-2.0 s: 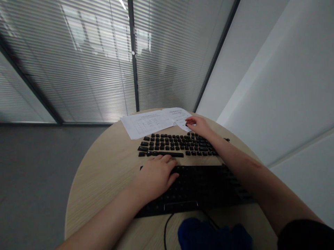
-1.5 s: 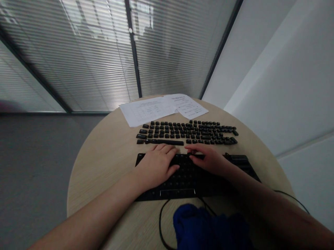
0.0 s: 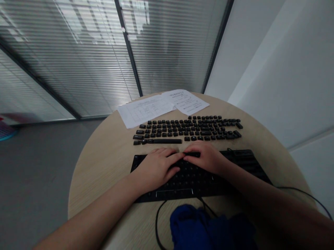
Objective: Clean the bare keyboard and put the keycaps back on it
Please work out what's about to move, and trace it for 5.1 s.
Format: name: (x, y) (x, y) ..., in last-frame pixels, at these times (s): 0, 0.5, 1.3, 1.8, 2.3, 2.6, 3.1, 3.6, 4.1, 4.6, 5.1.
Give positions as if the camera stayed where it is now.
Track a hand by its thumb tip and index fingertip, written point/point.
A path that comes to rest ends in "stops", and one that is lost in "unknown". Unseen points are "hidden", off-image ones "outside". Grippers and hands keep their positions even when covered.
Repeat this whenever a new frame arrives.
black keycap: (189, 117) (189, 117) (189, 117) (189, 117) (189, 117) (188, 116) (191, 145) (190, 153) stops
left hand: (177, 169)/(184, 157) (177, 169)/(184, 157) (179, 170)/(185, 158) (178, 169)/(184, 158) (181, 180)/(183, 154) (182, 180)/(181, 152) (182, 178)/(181, 151) (179, 174)/(176, 150) (179, 173)/(176, 151) (179, 172)/(177, 150) (179, 170)/(177, 150)
right hand: (185, 158)/(183, 156) (184, 158)/(183, 157) (187, 158)/(183, 153) (197, 125)/(194, 126) (191, 118)/(190, 118) (189, 117)/(187, 115) (194, 150)/(192, 148) (193, 156)/(190, 153) (193, 157)/(189, 158) stops

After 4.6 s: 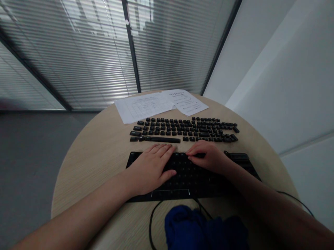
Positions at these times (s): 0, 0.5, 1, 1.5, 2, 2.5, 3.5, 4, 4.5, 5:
black keycap: (194, 119) (194, 119) (194, 119) (194, 119) (194, 119) (192, 117) (194, 152) stops
left hand: (176, 171)/(175, 149) (176, 169)/(175, 149) (176, 169)/(175, 148) (176, 169)/(175, 148) (173, 163)/(174, 148) (168, 154)/(161, 154) (168, 153)/(161, 155) (167, 153)/(162, 155) (167, 152)/(163, 153) (167, 151)/(165, 146)
right hand: (190, 157)/(187, 159) (189, 157)/(186, 159) (189, 158)/(186, 160) (194, 146)/(190, 148) (201, 117)/(198, 116) (195, 119)/(193, 119) (197, 154)/(194, 151) (198, 155)/(194, 154) stops

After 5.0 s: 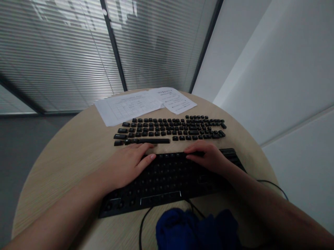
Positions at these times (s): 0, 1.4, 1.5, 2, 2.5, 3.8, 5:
black keyboard: (176, 176) (176, 176) (176, 176) (176, 176) (176, 176) (176, 176) (186, 155)
left hand: (155, 154)/(154, 148) (155, 154)/(155, 148) (155, 154)/(155, 148) (156, 155)/(156, 154) (156, 156)/(155, 157) (155, 157)/(153, 157) (160, 134)/(152, 139)
right hand: (188, 157)/(185, 155) (187, 157)/(183, 158) (186, 157)/(184, 158) (196, 142)/(192, 142) (192, 114)/(191, 113) (235, 126)/(232, 123) (280, 248)/outside

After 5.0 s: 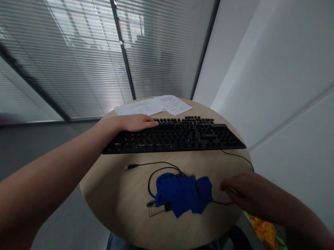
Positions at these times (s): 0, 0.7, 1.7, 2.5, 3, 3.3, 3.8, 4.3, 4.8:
black keyboard: (174, 137) (168, 159) (177, 150) (171, 148) stops
black keycap: hidden hidden hidden hidden (198, 130) (187, 133) (181, 142) stops
left hand: (158, 124)/(154, 129) (157, 143)/(147, 148) (164, 139)/(157, 141) (164, 139)/(158, 142) (160, 141)/(158, 141) (164, 147)/(167, 137) (163, 150)/(166, 140) stops
right hand: (229, 188)/(226, 193) (229, 151)/(229, 153) (225, 140)/(225, 140) (177, 177)/(169, 175) (200, 133)/(195, 131) (187, 133)/(189, 131) (182, 144)/(181, 143) (182, 145)/(178, 144) (182, 144)/(183, 141)

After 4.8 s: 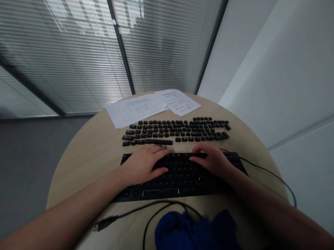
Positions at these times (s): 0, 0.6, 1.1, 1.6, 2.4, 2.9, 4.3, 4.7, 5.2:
black keycap: hidden hidden hidden hidden hidden hidden (211, 125) (212, 169) (208, 171)
right hand: (192, 158)/(193, 155) (194, 157)/(193, 154) (193, 158)/(191, 157) (193, 158)/(191, 154) (193, 158)/(190, 160) (197, 153)/(194, 154) (212, 128)/(209, 127) (212, 173)/(212, 173) (209, 175)/(210, 173)

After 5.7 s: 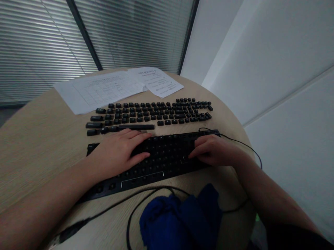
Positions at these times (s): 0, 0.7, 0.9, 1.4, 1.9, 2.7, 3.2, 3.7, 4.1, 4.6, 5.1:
black keycap: hidden hidden hidden hidden (177, 100) (177, 100) (176, 99) (190, 130) (178, 137) stops
left hand: (150, 153)/(152, 136) (150, 153)/(152, 137) (150, 153)/(152, 136) (151, 153)/(153, 137) (149, 152)/(152, 136) (140, 152)/(149, 142) (138, 153)/(147, 147) (140, 151)/(146, 148) (149, 165)/(154, 165) (149, 165)/(155, 162) (134, 146)/(138, 142)
right hand: (199, 155)/(190, 160) (194, 159)/(184, 161) (192, 162)/(187, 163) (191, 143)/(185, 142) (195, 137)/(191, 137) (180, 98)/(178, 98) (175, 99)/(173, 98) (191, 132)/(189, 130) (181, 139)/(176, 135) (180, 139)/(176, 138) (180, 139)/(177, 134)

